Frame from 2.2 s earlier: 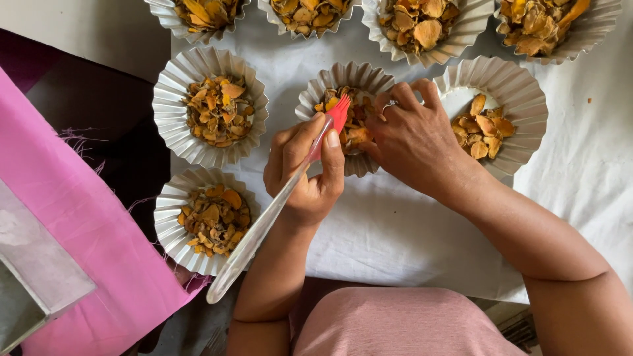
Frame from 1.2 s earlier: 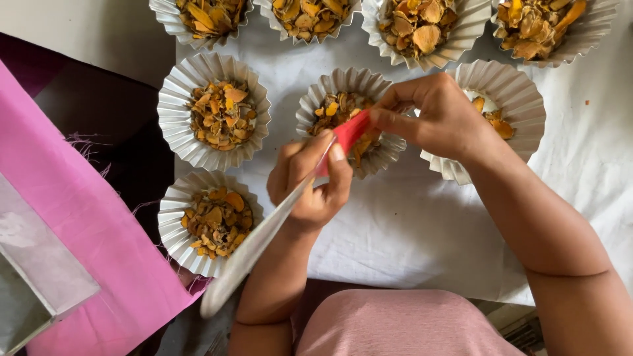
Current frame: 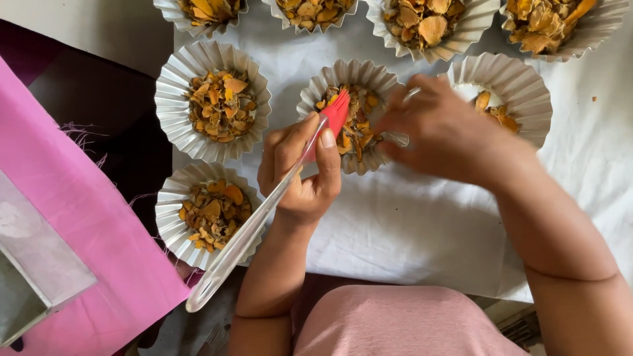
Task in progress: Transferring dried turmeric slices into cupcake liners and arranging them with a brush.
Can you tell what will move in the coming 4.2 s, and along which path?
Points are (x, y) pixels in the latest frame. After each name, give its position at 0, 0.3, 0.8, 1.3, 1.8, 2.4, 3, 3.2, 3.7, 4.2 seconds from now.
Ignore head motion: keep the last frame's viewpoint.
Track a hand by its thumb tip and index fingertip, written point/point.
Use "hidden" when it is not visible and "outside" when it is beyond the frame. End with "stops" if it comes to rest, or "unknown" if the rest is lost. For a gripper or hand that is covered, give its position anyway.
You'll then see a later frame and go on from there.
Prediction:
red silicone brush with clear handle: (271, 200) (271, 202) (272, 195) (269, 196) (284, 211) (286, 198) (274, 200) (276, 204) (308, 199) (295, 195)
pale dried turmeric slice: hidden hidden hidden hidden (379, 118) (430, 86) hidden hidden hidden hidden
left hand: (324, 133)/(312, 119) (325, 135)/(313, 120) (329, 132)/(320, 117) (327, 132)/(317, 117) (336, 154)/(320, 138) (340, 137)/(327, 121) (325, 134)/(311, 120) (327, 136)/(312, 122) (358, 145)/(347, 126) (346, 136)/(337, 119)
right hand: (383, 140)/(383, 128) (372, 141)/(375, 139) (369, 128)/(384, 122) (381, 127)/(393, 130) (381, 123)/(380, 116) (442, 90)/(441, 92) (370, 117)/(376, 113) (365, 121)/(370, 118) (383, 101)/(386, 98) (477, 97)/(487, 88)

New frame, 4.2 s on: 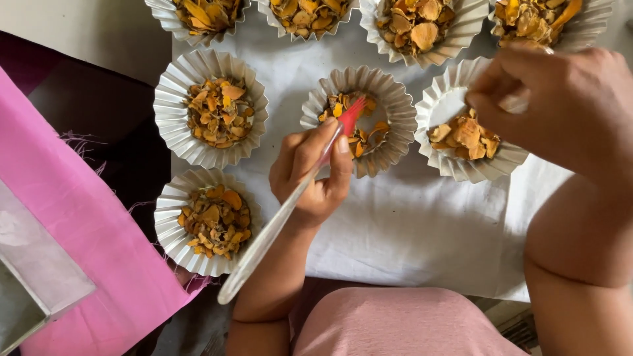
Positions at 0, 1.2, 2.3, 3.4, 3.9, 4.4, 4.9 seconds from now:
red silicone brush with clear handle: (293, 199) (293, 223) (276, 209) (283, 203) (278, 200) (294, 195) (290, 197)
left hand: (342, 141)/(333, 124) (337, 166)/(323, 150) (322, 148)/(306, 134) (334, 135)/(321, 119) (325, 135)/(309, 121) (330, 129)/(317, 113) (337, 146)/(322, 128)
right hand: (469, 101)/(478, 92) (385, 111)/(385, 98) (341, 136)/(358, 119) (429, 86)/(443, 92) (359, 141)/(364, 120) (357, 142)/(373, 136) (386, 110)/(391, 102)

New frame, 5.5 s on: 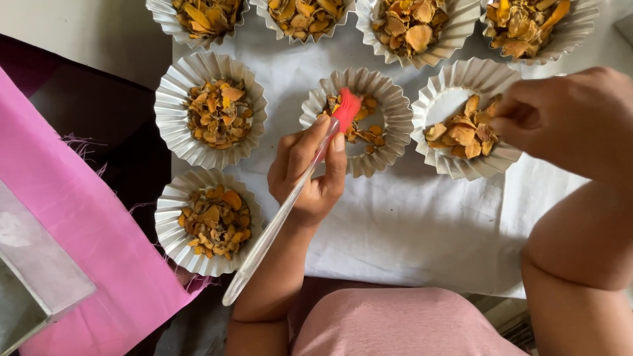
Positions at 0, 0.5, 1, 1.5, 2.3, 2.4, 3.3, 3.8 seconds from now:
red silicone brush with clear handle: (292, 197) (286, 206) (290, 213) (292, 220) (302, 206) (300, 205) (290, 213) (297, 195)
orange dried turmeric slice: hidden hidden hidden hidden hidden hidden (383, 96) (504, 108)
left hand: (335, 137)/(320, 121) (329, 140)/(311, 126) (327, 151)/(308, 135) (336, 147)/(321, 133) (349, 142)/(338, 126) (349, 142)/(338, 126) (342, 146)/(329, 129) (340, 136)/(327, 118)
right hand: (492, 114)/(498, 117) (500, 190)/(508, 167) (344, 144)/(354, 118) (369, 146)/(371, 144) (382, 147)/(380, 137) (383, 147)/(382, 137) (393, 109)/(386, 101) (519, 120)/(537, 124)

